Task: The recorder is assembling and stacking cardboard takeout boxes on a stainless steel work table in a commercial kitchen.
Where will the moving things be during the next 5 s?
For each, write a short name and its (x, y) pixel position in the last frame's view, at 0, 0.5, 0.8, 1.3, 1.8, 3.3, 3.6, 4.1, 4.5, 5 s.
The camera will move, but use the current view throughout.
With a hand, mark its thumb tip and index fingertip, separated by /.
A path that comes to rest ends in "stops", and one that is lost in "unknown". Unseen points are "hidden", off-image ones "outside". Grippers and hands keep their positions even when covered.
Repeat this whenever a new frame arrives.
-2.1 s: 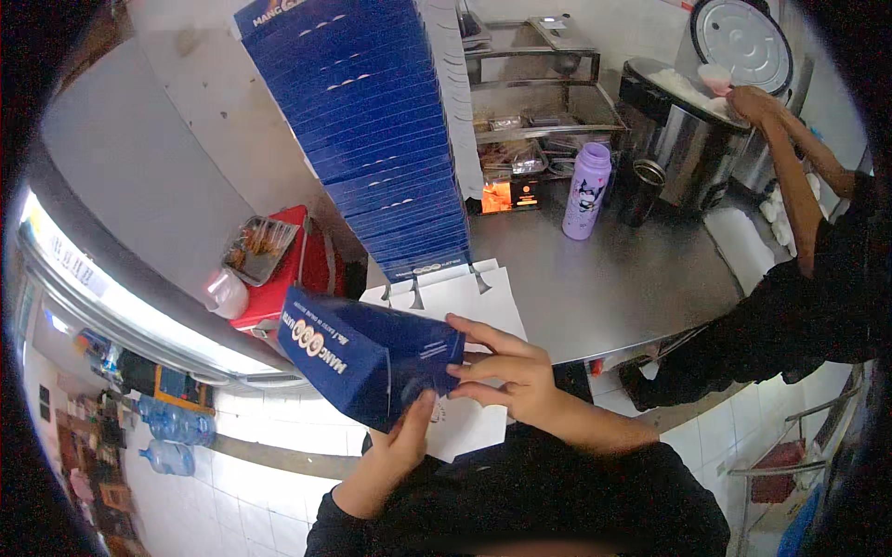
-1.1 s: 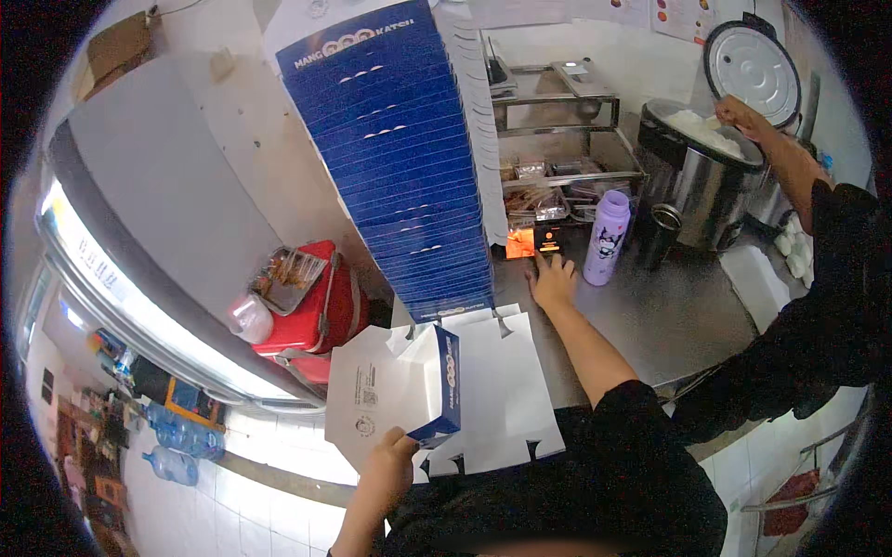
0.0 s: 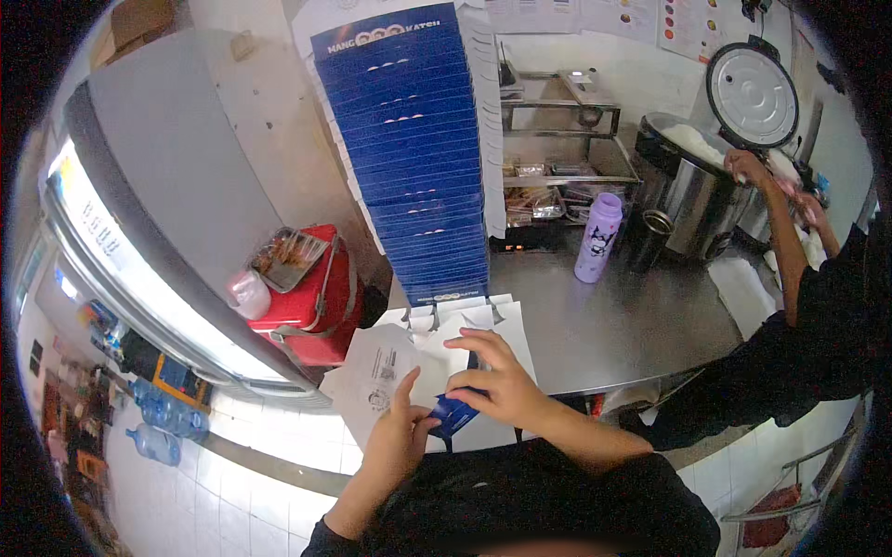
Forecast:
blue and white cardboard takeout box: (415, 376) (428, 378) (351, 143) outside (386, 13) (376, 19) stops
blue and white cardboard takeout box: (502, 334) (502, 334) (502, 334) (502, 334) (502, 334) (502, 334) (465, 384) (461, 364) (422, 366) (442, 361)
left hand: (433, 423)/(410, 371) (414, 437)/(423, 429) (162, 279)/(132, 252) (343, 68)/(325, 30) (297, 41)/(310, 42) (457, 360)/(456, 311) (450, 347)/(456, 332) (394, 341)/(385, 319) (427, 388)/(422, 360) (463, 394)/(472, 375)
right hand: (454, 399)/(454, 388) (495, 396)/(492, 371) (580, 172)/(577, 144) outside outside (565, 352)/(568, 336) (563, 366)/(567, 350) (503, 368)/(485, 354) (506, 401)/(493, 380) (487, 397)/(493, 374)

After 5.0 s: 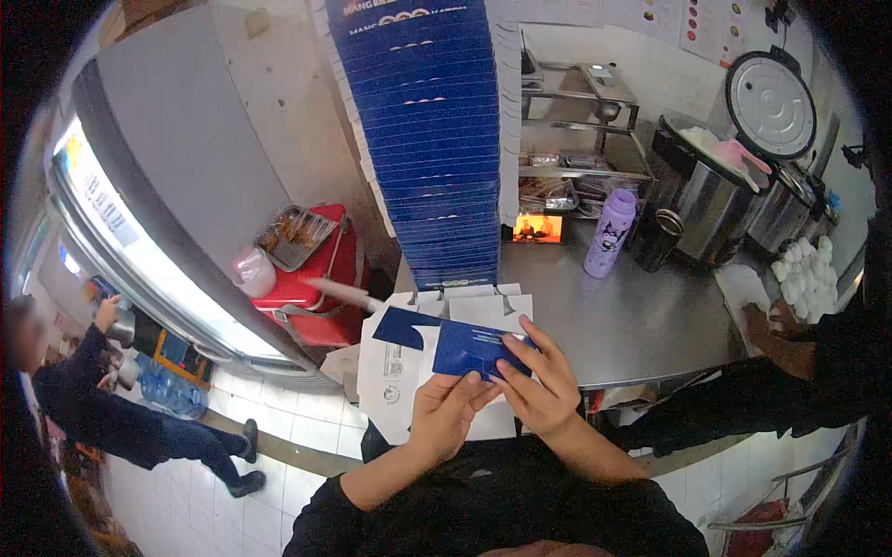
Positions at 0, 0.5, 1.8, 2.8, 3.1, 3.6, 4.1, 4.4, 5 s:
blue and white cardboard takeout box: (453, 348) (512, 339) (424, 300) (418, 334) (438, 347) (430, 355) (452, 261) outside outside
left hand: (467, 381)/(478, 363) (474, 392)/(483, 369) (392, 344)/(404, 306) (451, 379)/(452, 371) (444, 390)/(451, 371) (448, 398)/(451, 350) (297, 289)/(276, 267) (322, 40)/(280, 7) (323, 2)/outside
right hand: (492, 386)/(499, 363) (529, 349)/(527, 323) (467, 400)/(455, 368) (485, 376)/(473, 350) (484, 365)/(482, 347) (469, 381)/(470, 368) (575, 304)/(581, 278) outside outside

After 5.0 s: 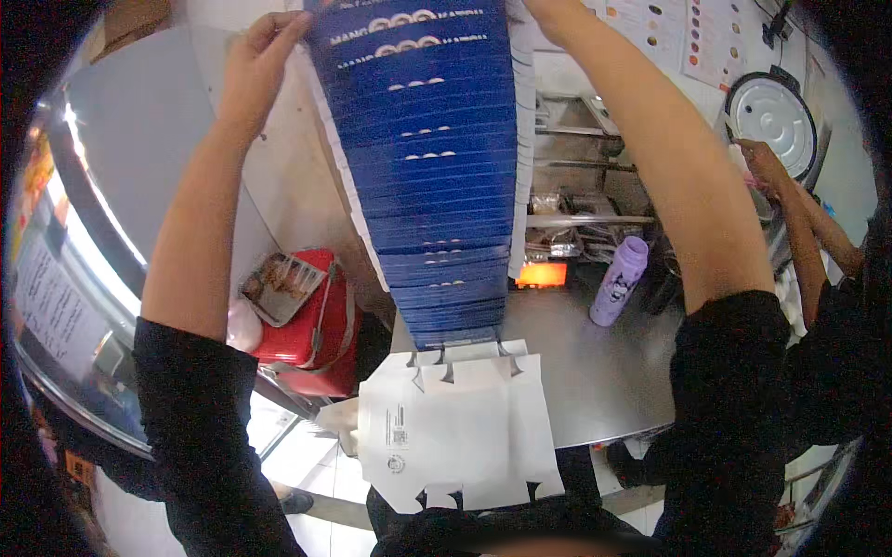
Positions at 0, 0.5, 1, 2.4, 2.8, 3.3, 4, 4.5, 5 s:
blue and white cardboard takeout box: (457, 432) (457, 432) (457, 432) (463, 428) (434, 420) (445, 416) (483, 411) (485, 390) (463, 399)
left hand: (302, 21)/(306, 18) (292, 39)/(306, 31) outside/(354, 0) (456, 398)/(458, 397) (417, 446)/(401, 413) (471, 457)/(474, 429) (452, 470)/(457, 453) (452, 469)/(454, 444) (451, 481)/(451, 468)
right hand: outside outside outside (544, 393)/(544, 372) (531, 443)/(527, 431) (515, 474)/(515, 458) (525, 444)/(520, 425) (490, 444)/(499, 431) (532, 402)/(544, 351)

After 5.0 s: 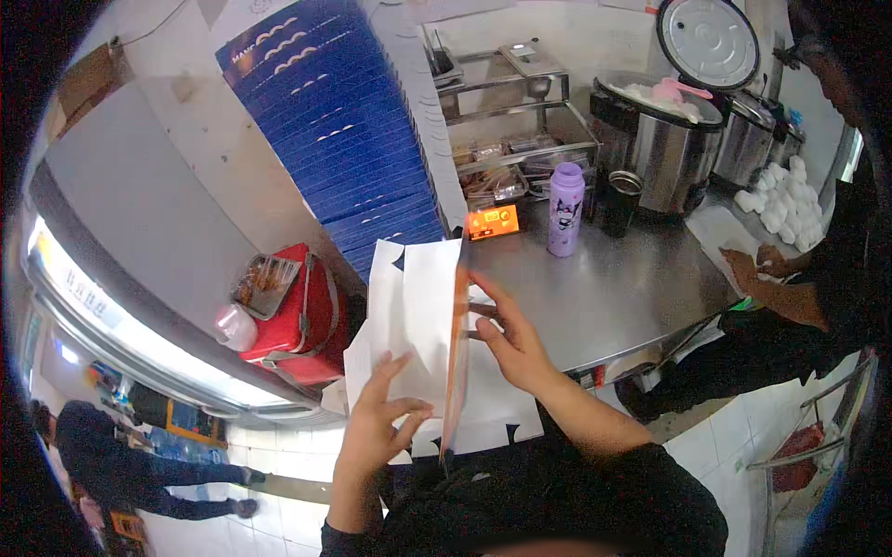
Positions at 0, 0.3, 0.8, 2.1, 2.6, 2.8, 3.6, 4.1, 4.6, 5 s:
blue and white cardboard takeout box: (425, 341) (411, 362) (399, 394) (418, 371) (415, 365) (362, 284) hidden hidden hidden hidden
left hand: (423, 420)/(418, 405) (392, 397)/(382, 358) (353, 385)/(349, 364) (427, 413)/(418, 372) (387, 432)/(393, 429) (276, 328)/(239, 312) (213, 51)/(212, 41) (216, 48)/(222, 50) (220, 45)/(234, 39) (230, 37)/(239, 35)
right hand: (474, 325)/(477, 276) (445, 376)/(432, 325) (446, 417)/(434, 369) (449, 390)/(452, 376) (515, 364)/(497, 340) (551, 313)/(534, 291) outside outside outside outside

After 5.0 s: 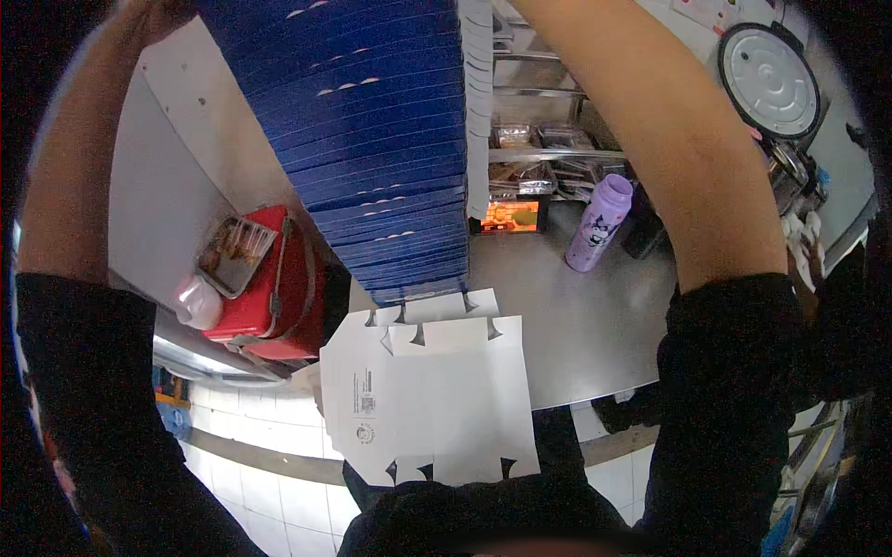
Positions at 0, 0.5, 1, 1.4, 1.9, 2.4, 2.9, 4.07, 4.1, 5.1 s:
blue and white cardboard takeout box: (429, 397) (429, 397) (429, 397) (429, 397) (429, 397) (429, 397) (429, 397) (382, 402) (379, 405) (408, 330)

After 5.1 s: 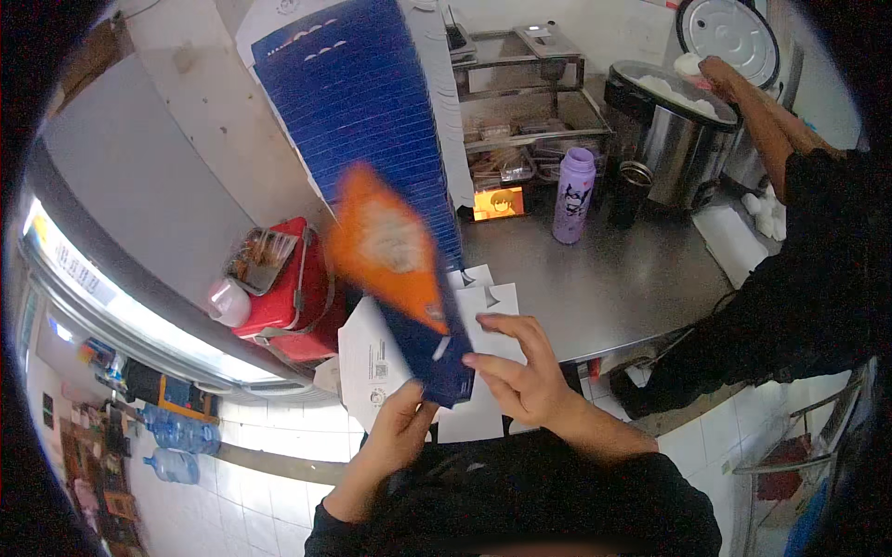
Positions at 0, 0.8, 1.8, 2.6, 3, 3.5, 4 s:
blue and white cardboard takeout box: (411, 299) (453, 307) (407, 333) (392, 361) (396, 355) (417, 339) (419, 351)
left hand: (436, 401)/(444, 383) (431, 403)/(424, 392) (387, 351)/(373, 311) (377, 366)/(377, 363) (425, 382)/(423, 364) (426, 391)/(424, 361) (436, 399)/(418, 346)
right hand: (480, 382)/(464, 362) (488, 331)/(495, 292) (454, 358)/(443, 302) (457, 399)/(436, 364) (451, 389)/(441, 360) (465, 370)/(464, 354) (455, 375)/(455, 363)

